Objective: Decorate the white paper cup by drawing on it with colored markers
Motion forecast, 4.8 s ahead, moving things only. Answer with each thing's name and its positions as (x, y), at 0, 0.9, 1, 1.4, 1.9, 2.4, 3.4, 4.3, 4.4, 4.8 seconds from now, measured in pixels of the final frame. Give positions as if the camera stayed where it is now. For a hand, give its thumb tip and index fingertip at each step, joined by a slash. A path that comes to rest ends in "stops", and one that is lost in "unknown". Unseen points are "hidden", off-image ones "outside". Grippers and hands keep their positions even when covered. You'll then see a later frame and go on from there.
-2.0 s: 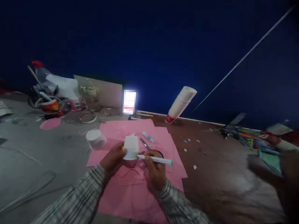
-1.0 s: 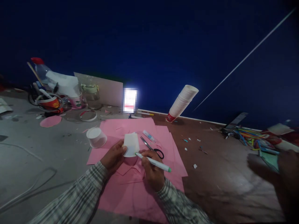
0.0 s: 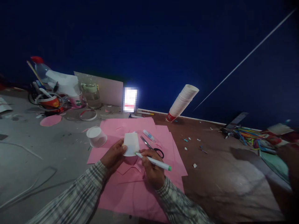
white marker with green end: (154, 161) (155, 159) (155, 159) (156, 158) (156, 158) (155, 158) (155, 156) stops
right hand: (144, 155)/(140, 157) (145, 154)/(141, 155) (145, 153)/(141, 155) (146, 152)/(143, 153) (146, 153)/(142, 153) (144, 153)/(141, 154) (145, 151)/(142, 153) (146, 151)/(143, 153) stops

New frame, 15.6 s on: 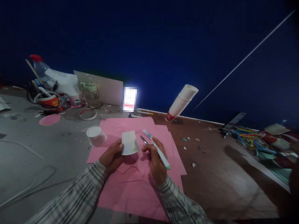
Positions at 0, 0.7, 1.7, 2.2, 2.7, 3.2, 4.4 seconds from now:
white marker with green end: (160, 153) (148, 158) (158, 159) (153, 161) (152, 161) (153, 161) (159, 153)
left hand: (125, 143)/(132, 136) (126, 144)/(132, 136) (129, 147)/(134, 135) stops
right hand: (154, 145)/(148, 141) (142, 150)/(139, 150) (154, 152)/(145, 145) (145, 153)/(138, 151) (144, 153)/(138, 151) (145, 154)/(139, 152) (157, 149)/(149, 142)

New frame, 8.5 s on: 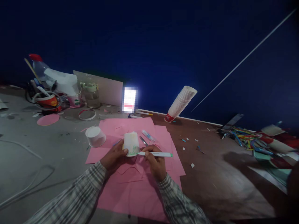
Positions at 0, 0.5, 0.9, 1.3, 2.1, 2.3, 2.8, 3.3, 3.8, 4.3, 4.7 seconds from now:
white marker with green end: (155, 154) (156, 154) (156, 154) (156, 154) (155, 155) (155, 155) (155, 155) (158, 153) (155, 154) (157, 155) (162, 152)
right hand: (144, 151)/(141, 153) (145, 151)/(142, 153) (145, 150)/(143, 152) (145, 150)/(143, 152) (144, 151)/(142, 153) (144, 151)/(142, 153) (144, 152)/(142, 154) (147, 149)/(144, 151) (144, 151)/(142, 153) (146, 151)/(143, 153) (156, 145)/(150, 144)

